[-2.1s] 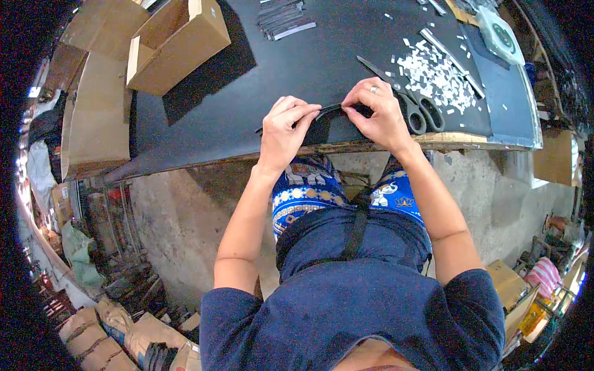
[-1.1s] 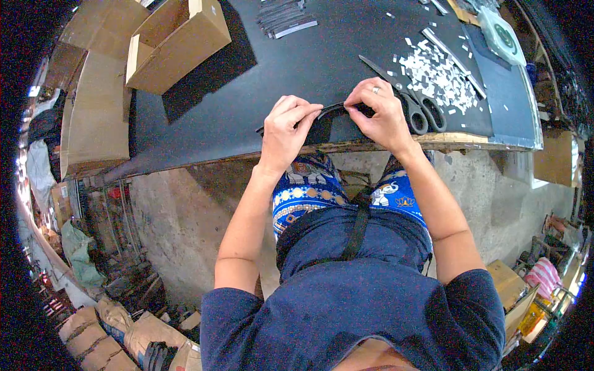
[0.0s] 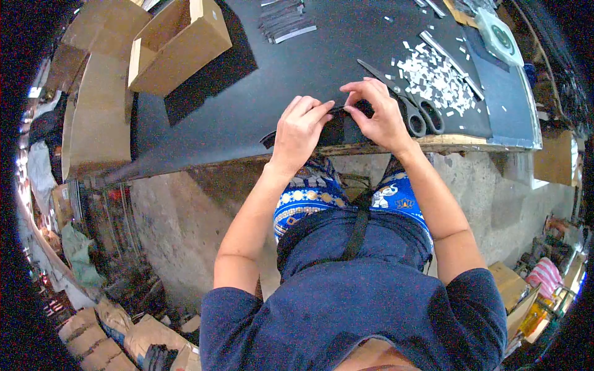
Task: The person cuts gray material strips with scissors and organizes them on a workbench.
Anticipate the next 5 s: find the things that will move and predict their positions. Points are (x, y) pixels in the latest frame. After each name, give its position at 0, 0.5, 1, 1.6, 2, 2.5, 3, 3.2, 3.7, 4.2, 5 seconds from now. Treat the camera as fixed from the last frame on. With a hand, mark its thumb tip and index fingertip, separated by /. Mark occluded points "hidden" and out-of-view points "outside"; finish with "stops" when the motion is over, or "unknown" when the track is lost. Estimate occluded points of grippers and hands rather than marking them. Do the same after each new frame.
black-handled scissors: (401, 95) (401, 95) (401, 95) (401, 95) (401, 95) (404, 94) (438, 125) (433, 124) stops
bunch of gray strips with white edge: (329, 111) (332, 110) (347, 112) (359, 117) (354, 117) (349, 103) (362, 97) (369, 100) (371, 103) stops
left hand: (330, 119)/(331, 105) (325, 115)/(331, 105) (348, 116)/(351, 108) (365, 114)/(364, 114) (368, 112)/(366, 111) (372, 89)/(371, 93) (385, 81)/(385, 87) (394, 84)/(393, 89) (399, 88)/(396, 92) (401, 89)/(399, 94) (404, 87)/(402, 91)
right hand: (352, 107)/(346, 90) (359, 109)/(350, 82) (371, 109)/(370, 81) (381, 120)/(377, 103) (405, 117)/(408, 93) (423, 116)/(420, 90) (438, 149)/(432, 130) (432, 147)/(426, 130) (428, 142)/(424, 124) unknown

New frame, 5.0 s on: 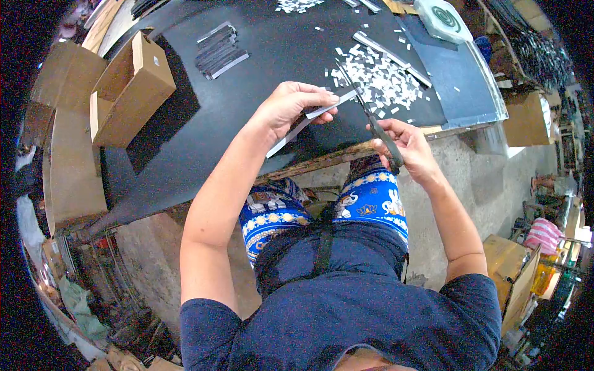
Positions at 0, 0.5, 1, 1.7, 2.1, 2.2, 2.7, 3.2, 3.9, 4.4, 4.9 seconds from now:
black-handled scissors: (373, 122) (379, 87) (353, 58) (322, 67) (348, 73) (356, 109) (325, 182) (323, 182) (323, 180) (316, 176) (314, 176)
bunch of gray strips with white edge: (307, 119) (311, 120) (304, 120) (291, 148) (282, 142) (274, 140) (274, 145) (276, 146) (278, 146) (275, 146) (273, 147)
left hand: (333, 98)/(335, 101) (338, 101)/(338, 103) (314, 110)/(316, 96) (289, 150)/(299, 135) (278, 150)/(288, 131) (271, 148)/(280, 129) (274, 150)/(283, 130) stops
right hand: (371, 142)/(368, 126) (364, 118)/(367, 100) (343, 89)/(348, 68) (325, 97)/(326, 77) (351, 104)/(353, 87) (367, 138)/(362, 124) (350, 219)/(346, 193) (346, 215)/(344, 190) (346, 213)/(344, 188) (338, 202)/(338, 186) (338, 201)/(338, 187)

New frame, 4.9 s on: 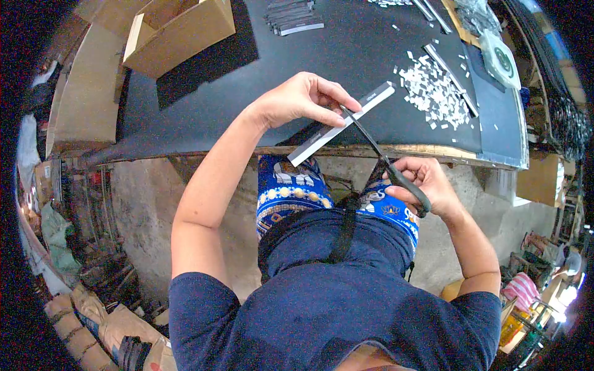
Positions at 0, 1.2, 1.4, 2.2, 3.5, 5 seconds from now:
black-handled scissors: (385, 160) (383, 100) stops
bunch of gray strips with white edge: (341, 121) (284, 122) (283, 122) (282, 123) (282, 100) (325, 111)
short gray strip with white edge: hidden (321, 92) (320, 91) (320, 90) (309, 53) (308, 56)
left hand: (344, 125)/(356, 110) (293, 115)/(304, 103) (293, 115)/(304, 103) (294, 113)/(304, 101) (296, 85)/(297, 73) (304, 117)/(309, 109)
right hand: (386, 192)/(387, 179) (343, 90)/(328, 74) (336, 91)/(319, 76) (338, 87)/(324, 77) (389, 95)/(387, 75) (361, 111)/(354, 106)

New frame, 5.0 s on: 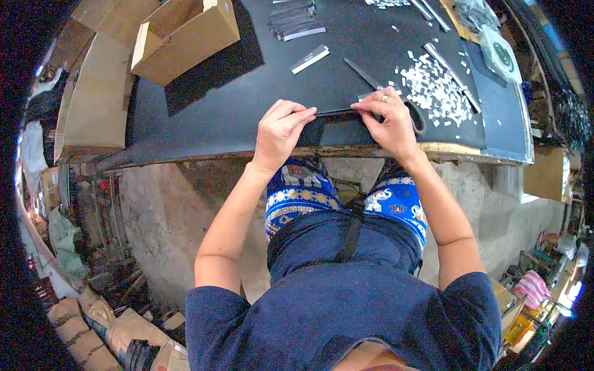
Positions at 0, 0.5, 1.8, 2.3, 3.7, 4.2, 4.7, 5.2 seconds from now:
black-handled scissors: (382, 91) (382, 91) (382, 91) (382, 91) (382, 91) (382, 91) (382, 91) (406, 97)
bunch of gray strips with white edge: (329, 112) (329, 113) (329, 106) (332, 106) (332, 108) (332, 108) (344, 107) (355, 103)
left hand: (309, 119)/(313, 111) (310, 116)/(313, 109) (316, 110)/(319, 103) (317, 110)/(323, 103) (320, 111)/(322, 106) (322, 113)/(325, 106) (330, 110)/(333, 104) (346, 99)/(348, 100)
right hand: (364, 111)/(357, 106) (394, 90)/(390, 81) (348, 111)/(350, 107) (346, 112)/(349, 107) (345, 111)/(343, 97) (345, 108)/(342, 103) (359, 108)/(356, 100) (400, 119)/(404, 96)

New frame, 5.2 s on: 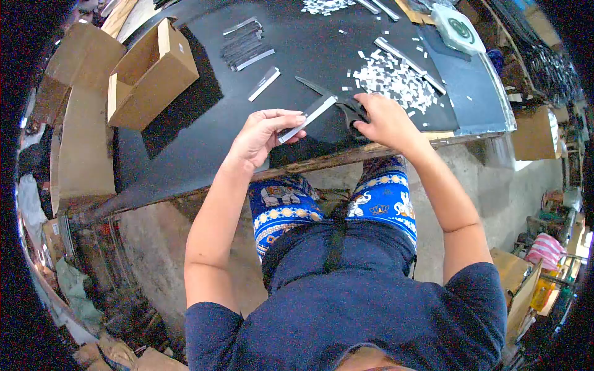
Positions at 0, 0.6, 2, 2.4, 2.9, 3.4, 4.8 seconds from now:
black-handled scissors: (342, 103) (387, 136) (376, 135) (376, 134) (380, 133) (375, 112) (370, 144)
bunch of gray strips with white edge: (307, 118) (323, 108) (337, 114) (338, 114) (338, 114) (348, 139) (313, 135)
left hand: (297, 116)/(301, 117) (314, 107)/(317, 108) (330, 111)/(332, 112) (331, 111)/(334, 111) (335, 109)/(337, 109) (354, 135)/(352, 134) (320, 114)/(319, 119)
right hand: (359, 122)/(358, 97) (388, 155)/(387, 136) (378, 155)/(377, 141) (377, 157)/(378, 139) (380, 155)/(380, 138) (373, 137)/(376, 111) (369, 172)/(370, 153)

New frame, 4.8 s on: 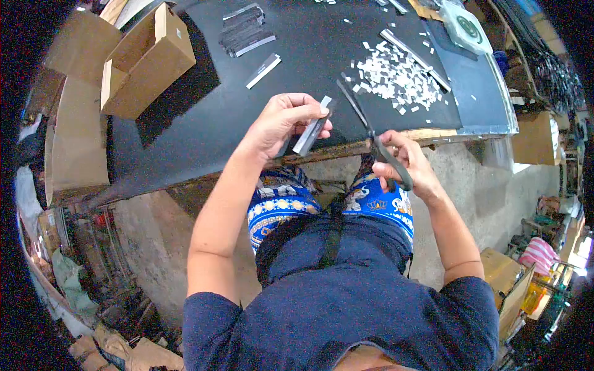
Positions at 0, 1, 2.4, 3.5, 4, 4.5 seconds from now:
black-handled scissors: (373, 138) (363, 140) (379, 126) (349, 96) stops
bunch of gray strips with white edge: (314, 126) (319, 133) (329, 111) (285, 108) (288, 115) (307, 115)
left hand: (322, 104)/(321, 110) (337, 119)/(332, 122) (344, 98)/(342, 102) (278, 96)/(276, 98) (273, 105)/(276, 106) (247, 78)/(240, 81)
right hand: (371, 168)/(372, 147) (364, 171)/(367, 154) (372, 146)/(378, 136) (292, 116)/(299, 111) (297, 117)/(299, 119) (318, 119)/(316, 106)

